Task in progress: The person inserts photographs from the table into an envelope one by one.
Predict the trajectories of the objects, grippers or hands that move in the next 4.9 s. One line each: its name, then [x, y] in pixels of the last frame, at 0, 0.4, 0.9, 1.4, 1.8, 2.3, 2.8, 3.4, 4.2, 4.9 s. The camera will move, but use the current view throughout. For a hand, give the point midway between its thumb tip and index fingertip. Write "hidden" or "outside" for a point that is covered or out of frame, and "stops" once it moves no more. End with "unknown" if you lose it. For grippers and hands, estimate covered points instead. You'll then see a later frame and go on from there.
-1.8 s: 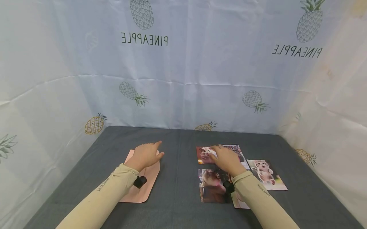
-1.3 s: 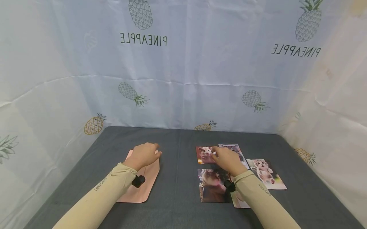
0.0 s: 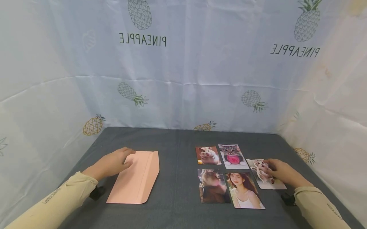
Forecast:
pink envelope: [135, 176] [135, 176] [135, 175] [137, 176] [144, 174] [153, 172] [159, 170] [166, 170] [173, 170] [175, 171]
left hand: [132, 160] [134, 173] [134, 182] [135, 182] [141, 181] [150, 178] [157, 176] [163, 176] [172, 177] [173, 177]
right hand: [267, 169] [267, 177] stops

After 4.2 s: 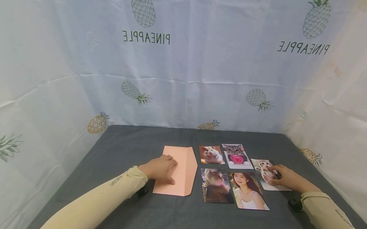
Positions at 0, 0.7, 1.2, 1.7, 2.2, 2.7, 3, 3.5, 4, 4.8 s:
white kitten photo: [269, 174] [269, 174] [269, 174] [269, 174] [269, 174] [269, 174] [270, 174] [271, 174] [277, 163] [237, 152]
right hand: [271, 178] [272, 178] [272, 178] [273, 172] [278, 165] [274, 168] [273, 168] [277, 164] [287, 152] [247, 140]

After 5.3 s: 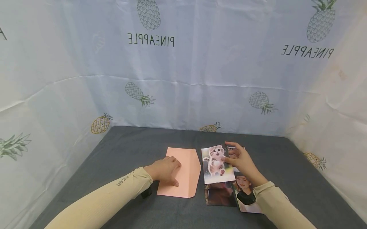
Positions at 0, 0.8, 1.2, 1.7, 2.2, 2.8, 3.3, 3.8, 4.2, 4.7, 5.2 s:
white kitten photo: [217, 164] [204, 168] [202, 167] [201, 168] [200, 168] [198, 168] stops
right hand: [225, 151] [210, 155] [207, 155] [207, 156] [205, 156] [204, 156] [203, 158] [206, 160] stops

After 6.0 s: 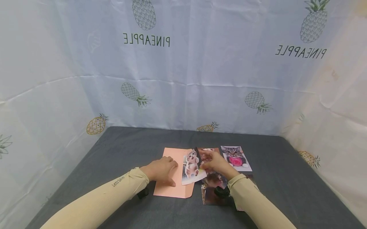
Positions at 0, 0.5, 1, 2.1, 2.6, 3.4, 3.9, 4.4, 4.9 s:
white kitten photo: [193, 167] [193, 167] [191, 167] [189, 168] [188, 168] [186, 169] [185, 171] stops
right hand: [200, 161] [200, 163] [199, 163] [196, 165] [195, 167] [189, 170] [186, 171] [185, 172] [184, 172]

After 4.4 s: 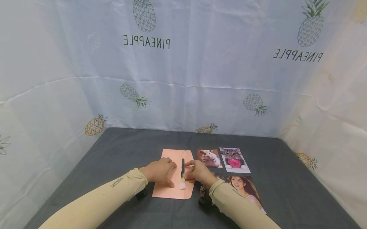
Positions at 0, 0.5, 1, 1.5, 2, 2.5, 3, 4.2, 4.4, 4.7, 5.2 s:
right hand: [184, 174] [183, 174] [183, 175] [183, 174] [183, 172] [203, 161] [233, 167] [255, 184] stops

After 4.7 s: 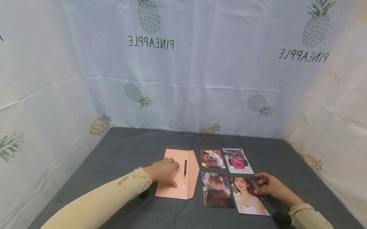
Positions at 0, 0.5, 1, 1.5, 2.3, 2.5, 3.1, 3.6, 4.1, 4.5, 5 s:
woman portrait photo: [249, 195] [250, 195] [250, 193] [252, 191] [244, 175] [234, 170] [209, 164] [201, 166] [200, 169] stops
right hand: [257, 187] [256, 187] [258, 186] [257, 181] [254, 164] [246, 160] [221, 153] [210, 156] [208, 158] [206, 158] [204, 158]

